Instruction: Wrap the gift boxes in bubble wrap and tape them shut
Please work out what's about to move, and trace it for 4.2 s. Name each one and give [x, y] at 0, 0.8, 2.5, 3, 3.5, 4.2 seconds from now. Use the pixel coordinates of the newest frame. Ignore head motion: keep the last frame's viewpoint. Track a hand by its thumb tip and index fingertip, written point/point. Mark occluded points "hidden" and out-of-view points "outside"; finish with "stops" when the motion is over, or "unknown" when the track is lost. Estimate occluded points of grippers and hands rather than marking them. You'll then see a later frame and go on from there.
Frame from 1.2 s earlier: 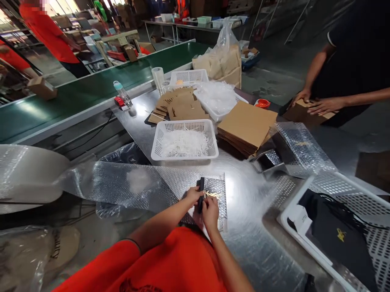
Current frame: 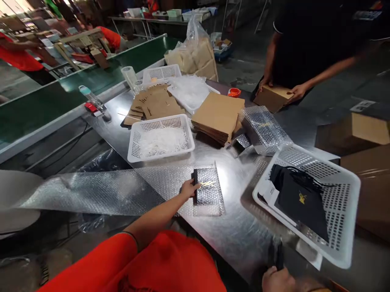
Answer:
long bubble wrap strip: [119, 191] [116, 190] [106, 191] [93, 197] [99, 195] [99, 195]
black cutter knife: [280, 258] [184, 191] [277, 266] stops
left hand: [203, 184]/[199, 184] [170, 186]/[172, 172] [149, 198]/[156, 184] [140, 217]/[139, 213] unknown
right hand: [269, 261]/[271, 256] [181, 195]/[182, 195] [179, 209]/[177, 204] [181, 204]/[179, 205] [203, 197]/[200, 192] [196, 204]/[197, 193]

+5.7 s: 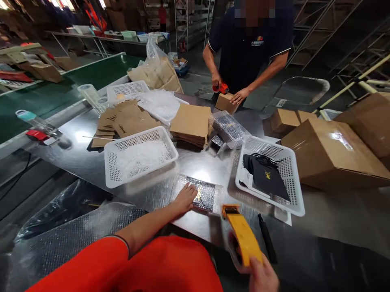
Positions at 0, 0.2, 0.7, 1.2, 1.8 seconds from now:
black gift box with gold logo: [200, 195] [195, 191] [194, 190] [199, 197] [211, 177]
yellow tape dispenser: [241, 237] [205, 189] [197, 193] [188, 242] [209, 188]
left hand: [193, 206]/[199, 193] [193, 205]/[198, 195] [194, 203]/[196, 179] [185, 204]/[201, 189] [198, 181]/[208, 165]
right hand: [242, 240]/[240, 239] [210, 187]/[207, 193] [201, 191]/[201, 198] [191, 251]/[187, 254] [210, 191]/[205, 196]

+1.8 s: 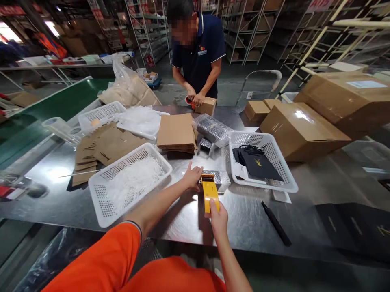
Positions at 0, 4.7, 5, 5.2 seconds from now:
black gift box with gold logo: [208, 180] [210, 121] stops
left hand: [197, 188]/[203, 169] [141, 255]/[150, 260] [150, 267]/[163, 261] [176, 264]/[188, 260]
right hand: [211, 196]/[208, 203] [207, 225]/[210, 224] [159, 240]/[166, 238] [175, 216]/[179, 207]

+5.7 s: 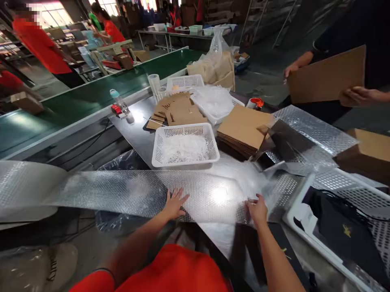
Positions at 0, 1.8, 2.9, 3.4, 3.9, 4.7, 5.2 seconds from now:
black gift box with gold logo: [280, 254] [224, 211] [202, 193] [201, 191] [197, 191] [250, 205] [256, 210]
long bubble wrap strip: [152, 195] [134, 193] [134, 192] [125, 193] [126, 193] [144, 195] [141, 196]
black cutter knife: [313, 281] [313, 281] [313, 281] [313, 281] [313, 281] [313, 281] outside
left hand: [184, 213]/[189, 194] [184, 199]/[193, 189] [198, 194]/[194, 189] [198, 193]/[194, 190] unknown
right hand: [246, 198]/[252, 192] [225, 222]/[236, 228] [240, 203]/[246, 202] [205, 198]/[201, 198] [187, 211]/[193, 200] [268, 236]/[272, 229] outside

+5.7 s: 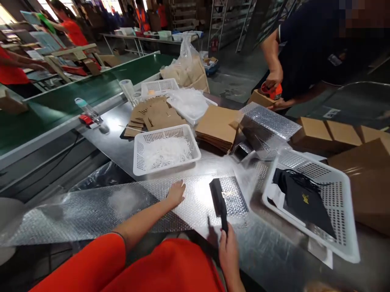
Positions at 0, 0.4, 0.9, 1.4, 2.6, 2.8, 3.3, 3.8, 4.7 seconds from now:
black gift box with gold logo: [228, 196] [228, 196] [228, 196] [228, 196] [228, 196] [228, 196] [217, 196] [209, 200] [209, 198]
long bubble wrap strip: [119, 211] [115, 208] [111, 207] [111, 210] [70, 220] stops
black cutter knife: [224, 217] [186, 189] [195, 224] [271, 270] stops
left hand: [185, 199]/[188, 187] [180, 205]/[185, 183] [179, 204]/[185, 182] [178, 204]/[183, 183] [164, 215]/[162, 214] [191, 211]/[188, 218] [190, 200]/[192, 204] [199, 187]/[200, 187] [200, 192]/[202, 194]
right hand: [224, 230]/[223, 221] [192, 196]/[193, 193] [194, 242]/[196, 231] [234, 246]/[241, 237] [202, 227]/[200, 228] [206, 220]/[203, 220] [219, 202]/[215, 196] [195, 216]/[196, 199] [197, 206]/[194, 194]

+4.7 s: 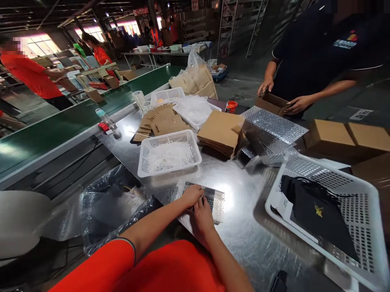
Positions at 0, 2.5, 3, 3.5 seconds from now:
black gift box with gold logo: [203, 201] hidden [182, 195] [179, 194]

